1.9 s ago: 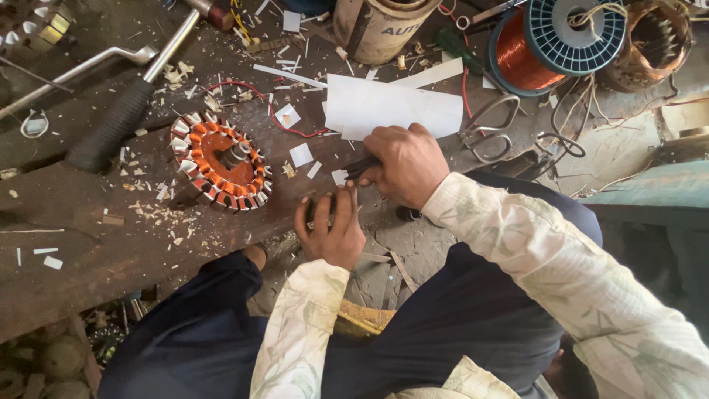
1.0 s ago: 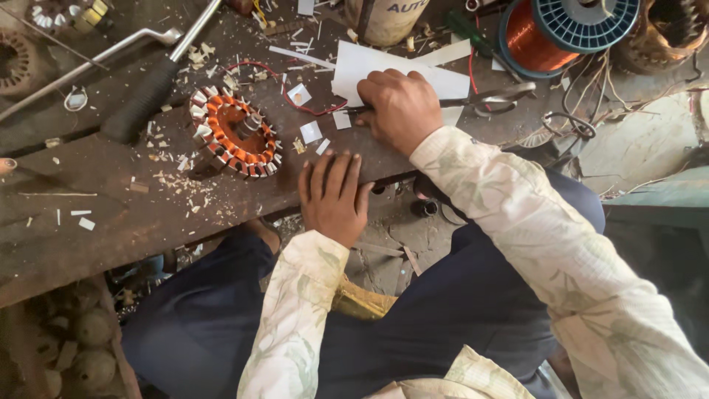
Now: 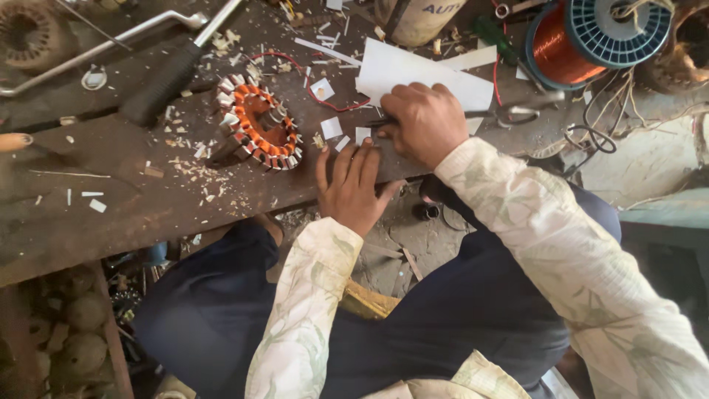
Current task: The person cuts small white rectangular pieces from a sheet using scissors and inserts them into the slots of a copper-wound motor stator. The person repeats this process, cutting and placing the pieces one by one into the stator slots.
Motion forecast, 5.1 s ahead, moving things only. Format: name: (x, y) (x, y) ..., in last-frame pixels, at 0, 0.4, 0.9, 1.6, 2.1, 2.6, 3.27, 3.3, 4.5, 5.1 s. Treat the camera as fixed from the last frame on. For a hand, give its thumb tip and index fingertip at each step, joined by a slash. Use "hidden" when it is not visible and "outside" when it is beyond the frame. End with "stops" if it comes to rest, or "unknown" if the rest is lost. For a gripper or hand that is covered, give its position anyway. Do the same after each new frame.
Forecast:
large metal scissors: (470, 115) (475, 123) (474, 127) (503, 118) (502, 125) (480, 127) (479, 135) (479, 135) (492, 127) (512, 138)
small white paper piece: (362, 135) (367, 133) (374, 129) (366, 122) (379, 118) (365, 129) (357, 130) (357, 130) (361, 126) (369, 127)
left hand: (399, 181)/(374, 148) (365, 140)/(362, 121) (353, 151)/(365, 113) (373, 134)/(361, 109) (390, 139)/(359, 124) (393, 180)/(372, 143) (397, 188)/(374, 147) (397, 187)/(375, 146) (375, 145)/(368, 130) (365, 143)/(354, 139)
right hand: (380, 132)/(391, 114) (390, 138)/(398, 129) (401, 141)/(399, 137) (411, 135)/(427, 124) (405, 131)/(418, 114) (389, 136)/(401, 124) (393, 146)/(406, 134) (393, 147)/(405, 135) (397, 123)/(415, 115) (401, 133)/(418, 120)

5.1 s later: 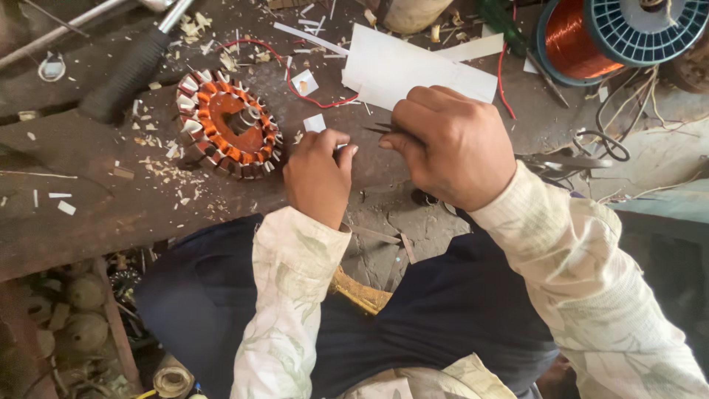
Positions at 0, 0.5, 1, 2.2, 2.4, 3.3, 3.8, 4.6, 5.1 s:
large metal scissors: (510, 157) (470, 146) (451, 142) (445, 140) (446, 126) (433, 108) (448, 119) stops
left hand: (353, 144)/(342, 139) (354, 154)/(322, 139) (355, 183)/(342, 159) (356, 193)/(343, 163) (351, 195)/(345, 162) (362, 195)/(350, 162) (349, 166)/(333, 164) (340, 165)/(339, 141) (334, 159)/(337, 136)
right hand: (387, 144)/(406, 131) (364, 144)/(373, 135) (355, 152)/(369, 137) (364, 160)/(359, 149) (355, 167)/(357, 151) (356, 145)/(344, 135) (360, 151)/(364, 143) (377, 155)/(371, 147) (378, 161)/(375, 156)

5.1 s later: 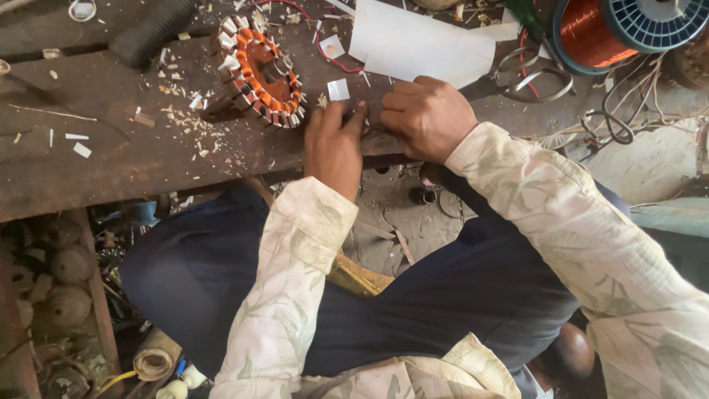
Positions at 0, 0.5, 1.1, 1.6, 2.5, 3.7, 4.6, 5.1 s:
large metal scissors: (479, 89) (464, 77) stops
small white paper piece: (362, 124) (358, 126) (348, 117) (336, 107) (302, 150) hidden hidden hidden
left hand: (356, 126)/(362, 103) (363, 160)/(367, 128) (350, 171)/(363, 140) (333, 133)/(341, 122) (295, 157)/(293, 147) (266, 123)/(253, 111) (269, 125)/(257, 107) (254, 119)/(252, 105)
right hand: (399, 130)/(397, 124) (391, 108)/(400, 57) (363, 109)/(354, 83) (348, 105)/(334, 95) (312, 161)/(304, 138) (280, 98)/(268, 81) (282, 108)/(273, 91) (275, 126)/(267, 96)

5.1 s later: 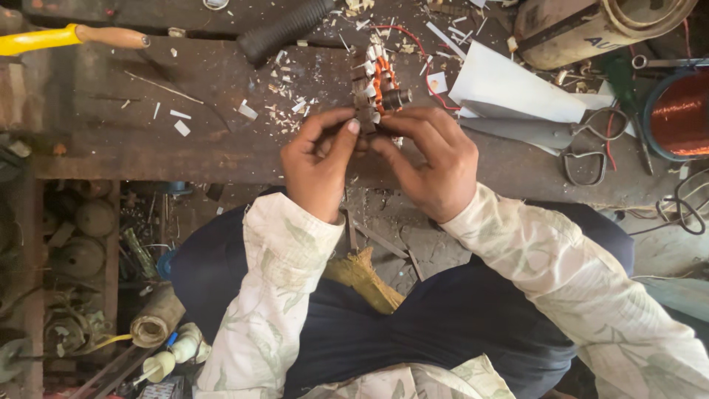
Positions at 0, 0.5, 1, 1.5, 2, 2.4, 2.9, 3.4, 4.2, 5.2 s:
small white paper piece: (436, 125) (436, 125) (436, 125) (436, 125) (436, 125) (436, 125) (428, 161) (458, 177) (461, 177) (507, 161)
copper-wound motor stator: (379, 93) (380, 98) (380, 102) (383, 96) (378, 97) (386, 103) (408, 94) stops
left hand: (353, 128)/(352, 114) (359, 131)/(359, 115) (352, 118)/(359, 115) (357, 135)/(356, 125) (354, 137)/(354, 126) (338, 134)/(326, 112) (325, 126)/(319, 117) (400, 176)/(386, 164) (449, 169)/(453, 161) (494, 160)/(497, 150)
right hand: (381, 143)/(390, 118) (377, 147)/(390, 116) (381, 153)/(387, 119) (379, 154)/(389, 115) (375, 152)/(386, 120) (457, 122)/(471, 82) (434, 205)/(435, 170) (464, 179)/(469, 150) (478, 181)/(485, 171) (518, 165)/(529, 156)

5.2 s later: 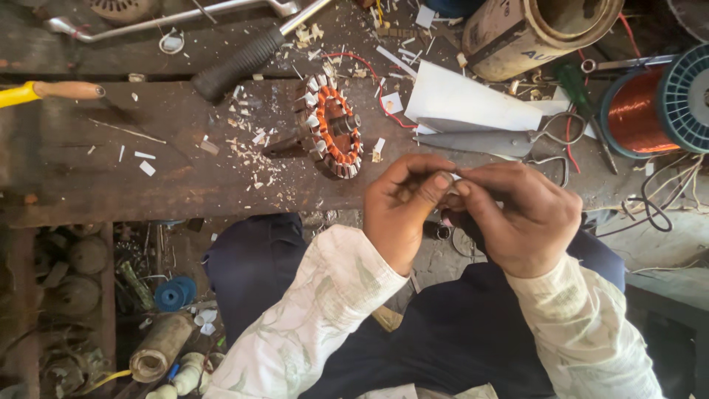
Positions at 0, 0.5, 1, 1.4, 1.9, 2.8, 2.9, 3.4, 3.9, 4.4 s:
small white paper piece: (454, 181) (431, 179) (450, 214) (464, 204) (485, 180) (419, 176) (424, 170) (437, 179) (430, 200) (441, 219)
left hand: (443, 179)/(447, 169) (422, 180)/(420, 174) (444, 207)/(445, 208) (456, 194)/(455, 191) (457, 189)/(450, 169) (410, 170)/(410, 166) (415, 170)/(416, 161) (428, 182)/(429, 172) (423, 194)/(425, 189) (428, 208)/(432, 204)
right hand: (467, 182)/(475, 174) (443, 181)/(453, 173) (459, 212)/(464, 209) (463, 207)/(474, 201) (498, 184)/(498, 169) (430, 182)/(432, 170) (437, 177)/(438, 168) (449, 186)/(456, 179) (439, 197)/(443, 176) (446, 225)/(451, 218)

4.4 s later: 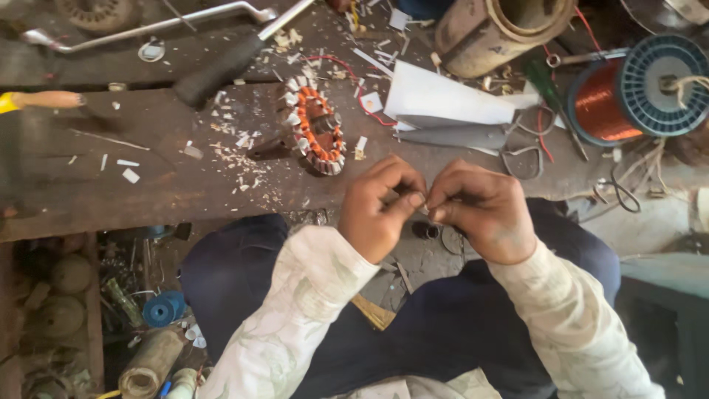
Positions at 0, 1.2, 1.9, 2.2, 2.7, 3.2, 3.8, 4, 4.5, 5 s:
large metal scissors: (487, 136) (527, 171) (521, 177) (523, 183) (526, 186) (560, 176) (526, 185) (520, 184) (520, 183) (526, 185)
small white paper piece: (425, 208) (403, 166) (401, 168) (409, 175) (413, 171) (417, 167) (404, 161) stops
left hand: (413, 199)/(416, 194) (393, 205)/(405, 173) (412, 203)/(406, 177) (404, 180)/(414, 160) (394, 179)/(413, 159) (430, 182)/(413, 152) (411, 200)/(401, 170) (410, 208)/(401, 172) (409, 204)/(407, 170) (407, 206)/(414, 172)
right hand: (431, 213)/(435, 206) (450, 177)/(455, 169) (447, 173)/(456, 169) (460, 182)/(458, 179) (459, 192)/(457, 186) (473, 166)/(484, 166) (454, 172)/(461, 169) (447, 176)/(454, 173) (445, 175)/(457, 174) (449, 178)/(459, 176)

